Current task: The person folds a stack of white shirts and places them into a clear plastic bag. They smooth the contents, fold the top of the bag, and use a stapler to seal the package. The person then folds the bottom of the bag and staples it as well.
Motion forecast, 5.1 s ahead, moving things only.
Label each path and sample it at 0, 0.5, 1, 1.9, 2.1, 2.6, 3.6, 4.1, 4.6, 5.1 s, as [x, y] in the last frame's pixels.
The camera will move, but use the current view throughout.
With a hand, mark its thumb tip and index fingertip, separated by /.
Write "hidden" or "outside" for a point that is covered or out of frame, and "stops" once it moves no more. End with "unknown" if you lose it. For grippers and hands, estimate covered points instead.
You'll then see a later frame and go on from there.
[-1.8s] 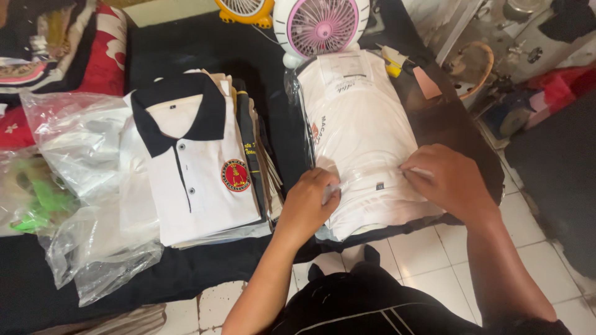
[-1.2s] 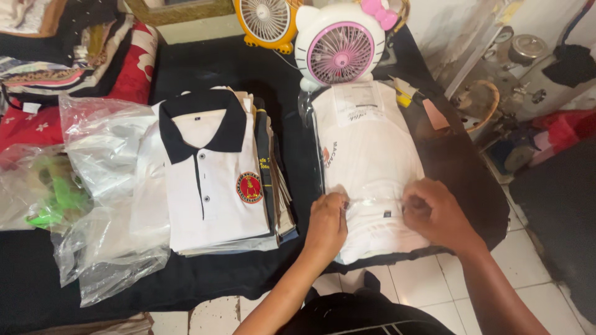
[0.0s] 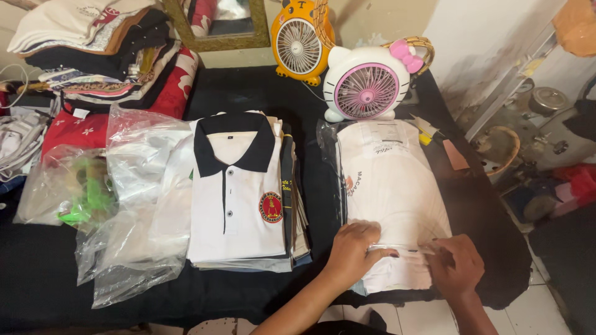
clear plastic bag of folded white shirts: [391, 203] [402, 206] [431, 202] [436, 200] [429, 204] [429, 198] [392, 196] [395, 195] [395, 205] [397, 215]
left hand: [396, 254]/[376, 239] [391, 251]/[385, 242] [430, 253]/[438, 238] [369, 279]/[362, 257] [361, 282]/[353, 258] [370, 292]/[358, 269] [340, 283]/[340, 275] [349, 293]/[341, 280] [352, 306]/[348, 294] [357, 323]/[353, 315]
right hand: [432, 248]/[437, 242] [432, 245]/[439, 244] [452, 261]/[453, 261] [484, 281]/[490, 284] [486, 285]/[490, 287] [494, 280]/[502, 279] [449, 243]/[454, 237] [441, 245]/[435, 230] [441, 258]/[432, 246] [447, 267]/[436, 259]

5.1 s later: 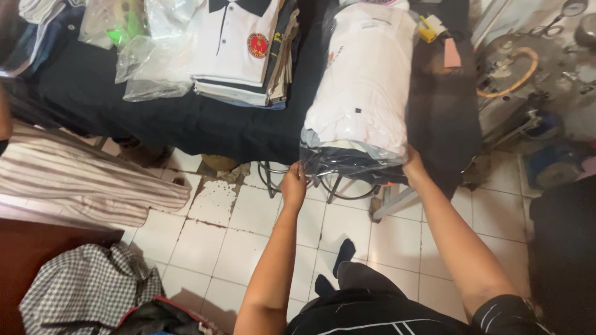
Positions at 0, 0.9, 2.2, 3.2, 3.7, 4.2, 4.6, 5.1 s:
clear plastic bag of folded white shirts: [361, 86] [369, 90] [344, 91] [341, 91] [353, 91] [354, 77] [356, 69] [356, 58]
left hand: [301, 165]/[302, 162] [300, 125]/[296, 111] [286, 85]/[288, 81] [297, 92]/[301, 93] [287, 126]/[297, 128] [290, 102]/[299, 111] [306, 147]/[294, 110] [289, 119]/[297, 119]
right hand: [396, 144]/[391, 139] [392, 176]/[416, 148] [414, 70]/[408, 63] [384, 84]/[385, 85] [390, 121]/[381, 123] [390, 113]/[393, 109] [377, 161]/[400, 135] [401, 132]/[396, 130]

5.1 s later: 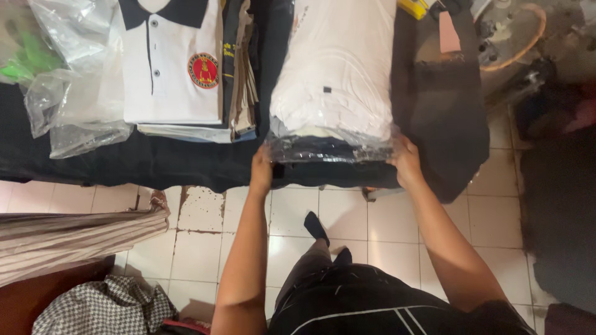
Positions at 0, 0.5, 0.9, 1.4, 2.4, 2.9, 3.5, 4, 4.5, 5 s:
clear plastic bag of folded white shirts: [335, 61] [331, 57] [340, 53] [336, 61] [347, 76] [363, 79] [341, 47] [342, 50] [340, 54] [360, 73]
left hand: [268, 146]/[276, 141] [272, 140]/[280, 135] [276, 140]/[282, 138] [273, 145]/[281, 143] [263, 200]/[269, 203] [290, 121]/[280, 100] [356, 70]/[341, 33] [356, 90]/[341, 52] [376, 81]/[352, 50] [396, 104]/[372, 72]
right hand: [395, 141]/[389, 137] [388, 131]/[384, 123] [394, 139]/[387, 138] [389, 144]/[383, 146] [425, 192]/[421, 197] [432, 145]/[435, 130] [362, 95]/[367, 59] [364, 116]/[367, 83] [388, 101]/[379, 68] [408, 122]/[398, 92]

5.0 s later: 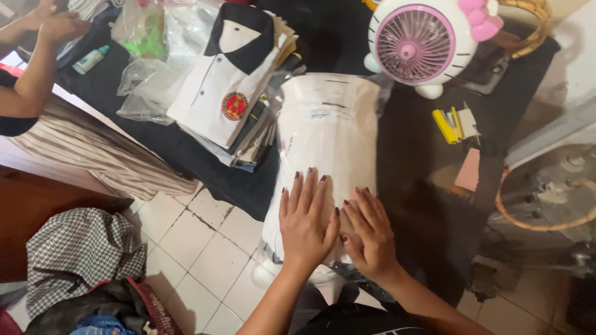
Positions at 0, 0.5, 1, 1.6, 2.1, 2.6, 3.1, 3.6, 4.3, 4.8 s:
clear plastic bag of folded white shirts: [326, 169] [318, 180] [321, 170] [334, 138] [340, 142] stops
left hand: [336, 211]/[325, 176] [325, 247]/[311, 212] [331, 260]/[311, 232] [342, 222]/[325, 195] [331, 239]/[315, 209] [293, 235]/[278, 224] [257, 270]/[261, 261] [295, 263]/[277, 240] [269, 268]/[274, 268] [338, 137]/[320, 106]
right hand: [345, 231]/[347, 201] [344, 278]/[352, 248] [357, 258]/[367, 230] [363, 225]/[381, 203] [401, 253]/[397, 234] [397, 241]/[407, 217] [426, 252]/[426, 241] [454, 236]/[452, 223] [315, 205]/[313, 182] [306, 211]/[306, 184]

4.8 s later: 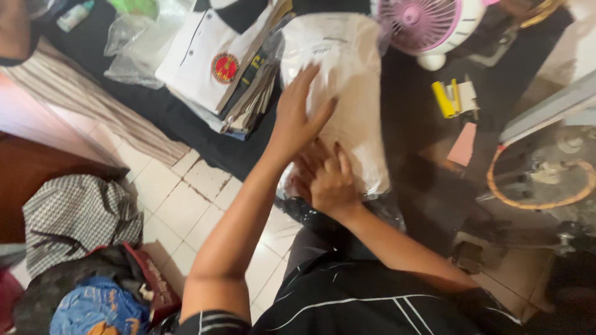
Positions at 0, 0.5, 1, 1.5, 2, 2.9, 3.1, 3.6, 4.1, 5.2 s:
clear plastic bag of folded white shirts: [332, 110] [339, 112] [341, 119] [336, 126] [330, 123] [332, 130] [333, 125] [328, 105] [334, 109] [334, 105]
left hand: [331, 103]/[315, 68] [343, 63]/[327, 36] [317, 60]/[296, 37] [339, 126]/[311, 95] [323, 196]/[307, 163] [320, 228]/[307, 207] [322, 227]/[308, 207] [315, 192]/[300, 168] [265, 211]/[259, 200] [297, 238]/[304, 228]
right hand: [293, 177]/[294, 149] [348, 138]/[349, 116] [339, 121]/[349, 86] [347, 129]/[356, 95] [364, 190]/[364, 159] [357, 224]/[375, 206] [353, 222]/[381, 206] [362, 189]/[368, 175] [422, 223]/[418, 212] [413, 218]/[414, 215]

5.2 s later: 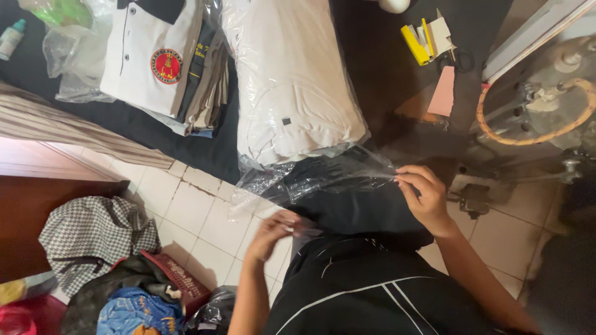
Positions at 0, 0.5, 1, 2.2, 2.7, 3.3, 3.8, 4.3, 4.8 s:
clear plastic bag of folded white shirts: [291, 76] [290, 76] [287, 77] [293, 64] [294, 63] [292, 73] [293, 77] [291, 80] [288, 83]
left hand: [286, 224]/[293, 211] [371, 162]/[384, 153] [368, 158]/[380, 166] [376, 205]/[374, 196] [353, 119]/[342, 86] [348, 209]/[350, 165] [352, 180]/[363, 163] [349, 169]/[354, 148] [339, 182]/[347, 158]
right hand: [398, 179]/[399, 175] [400, 179]/[393, 181] [387, 176]/[388, 183] [358, 183]/[351, 181] [362, 175]/[359, 180] [364, 184]/[362, 194] [372, 184]/[367, 194] [355, 173]/[359, 170] [356, 170]/[359, 171]

